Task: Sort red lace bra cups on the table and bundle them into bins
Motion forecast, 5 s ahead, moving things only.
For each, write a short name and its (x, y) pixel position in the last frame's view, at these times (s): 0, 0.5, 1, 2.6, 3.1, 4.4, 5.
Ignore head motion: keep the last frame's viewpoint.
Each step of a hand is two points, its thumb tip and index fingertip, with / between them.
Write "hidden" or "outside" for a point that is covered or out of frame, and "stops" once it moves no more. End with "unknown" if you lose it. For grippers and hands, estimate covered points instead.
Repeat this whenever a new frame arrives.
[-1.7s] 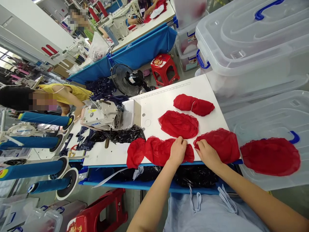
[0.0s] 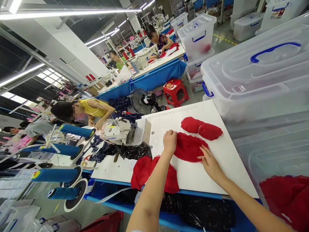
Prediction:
red lace bra cup: (189, 148) (182, 149) (182, 156) hidden (194, 173) (193, 182) (193, 182)
red lace bra cup: hidden hidden hidden (215, 151) (230, 167) (228, 167) (229, 169)
left hand: (174, 135)/(178, 135) (188, 146)/(192, 141) (179, 154)/(181, 152) unknown
right hand: (202, 158)/(196, 148) (196, 150)/(195, 150) (188, 165)/(190, 167) (201, 141)/(208, 143) (226, 145)/(227, 147) (215, 170)/(210, 162) (206, 168)/(206, 167)

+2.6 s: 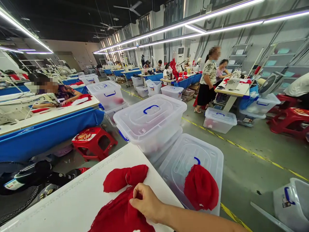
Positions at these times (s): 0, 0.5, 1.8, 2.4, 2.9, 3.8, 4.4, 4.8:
red lace bra cup: (133, 209) (157, 210) (159, 208) (160, 211) outside (204, 191) (189, 200) (189, 200)
red lace bra cup: hidden hidden (125, 217) (125, 217) (125, 217) (125, 217) (126, 217) outside
right hand: (126, 203)/(134, 197) (152, 184)/(155, 185) (156, 222)/(150, 217) (148, 231)/(148, 228) (171, 219)/outside (200, 168)/(199, 165) (146, 206)/(138, 208) (122, 213)/(117, 211)

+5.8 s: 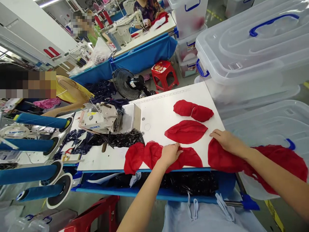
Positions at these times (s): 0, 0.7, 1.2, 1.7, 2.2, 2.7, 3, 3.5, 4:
red lace bra cup: (185, 159) (189, 157) (186, 157) (187, 156) (188, 156) (190, 156) (191, 159) (234, 173) hidden
red lace bra cup: (200, 142) (223, 153) (223, 154) (224, 151) (223, 148) (225, 148) (225, 149) (261, 176) (307, 167)
left hand: (180, 150)/(179, 147) (190, 146)/(187, 147) (204, 148)/(207, 142) (204, 140)/(203, 142) (202, 146)/(200, 146) (187, 146)/(189, 146) (191, 149)/(193, 150) (237, 164)/(241, 161) (255, 167)/(259, 158)

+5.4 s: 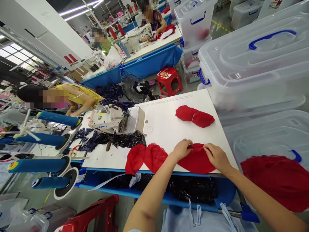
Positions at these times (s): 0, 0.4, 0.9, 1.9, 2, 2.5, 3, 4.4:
red lace bra cup: (197, 159) (216, 155) (218, 160) (222, 164) (215, 168) (196, 172) (181, 160) (177, 149)
red lace bra cup: hidden (193, 156) (197, 165) (197, 165) (195, 163) (188, 151) (207, 152) (215, 153)
left hand: (190, 148)/(192, 146) (180, 149)/(184, 147) (188, 155)/(188, 158) (216, 158)/(218, 139) (212, 163)/(213, 152) (190, 166)/(188, 167) (177, 147)/(183, 147) (186, 137)/(189, 136)
right hand: (206, 148)/(203, 150) (230, 144)/(226, 143) (219, 151)/(212, 151) (216, 158)/(223, 166) (214, 160)/(213, 162) (199, 161)/(192, 159) (207, 148)/(203, 142) (200, 150)/(198, 142)

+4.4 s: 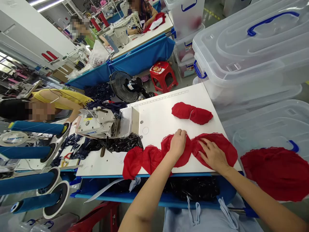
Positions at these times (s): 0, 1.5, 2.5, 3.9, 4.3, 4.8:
red lace bra cup: (176, 150) (268, 181) hidden hidden hidden hidden
red lace bra cup: (216, 151) (275, 182) (274, 170) stops
bundle of red lace bra cups: (192, 113) (192, 113) (193, 112) hidden (202, 136) (189, 127)
thin rubber band: (191, 114) (191, 114) hidden (147, 126) (148, 124) (148, 124)
left hand: (184, 137)/(187, 135) (269, 178)/(274, 178) (195, 113)/(194, 111) (151, 129)/(154, 127) (197, 140)/(194, 138) (177, 127)/(176, 120)
right hand: (200, 149)/(197, 141) (273, 183)/(254, 173) (281, 149)/(279, 143) unknown

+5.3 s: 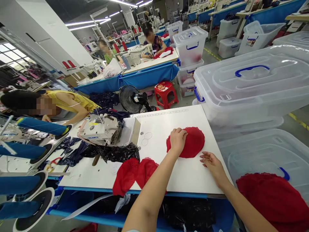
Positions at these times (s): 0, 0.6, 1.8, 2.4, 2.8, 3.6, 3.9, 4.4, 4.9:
red lace bra cup: hidden (193, 175) (178, 176) (178, 173) (180, 176) (178, 179) stops
red lace bra cup: hidden hidden (191, 140) (208, 160) (208, 160) (212, 164) stops
red lace bra cup: (126, 176) (126, 176) (126, 176) (126, 176) (126, 176) (126, 176) (126, 176) (127, 177) (130, 194)
left hand: (185, 133)/(188, 135) (181, 163)/(183, 163) (172, 154)/(177, 145) (177, 168)/(181, 163) (175, 162)/(179, 158) (155, 179)/(159, 170) (143, 185)/(147, 178) (121, 169)/(121, 169) (137, 187)/(137, 188)
right hand: (202, 158)/(203, 153) (195, 160)/(190, 160) (183, 135)/(185, 137) (219, 156)/(219, 153) (204, 160)/(199, 159) (195, 170)/(188, 164) (186, 184)/(180, 182) (183, 190)/(175, 187) (204, 176)/(198, 171)

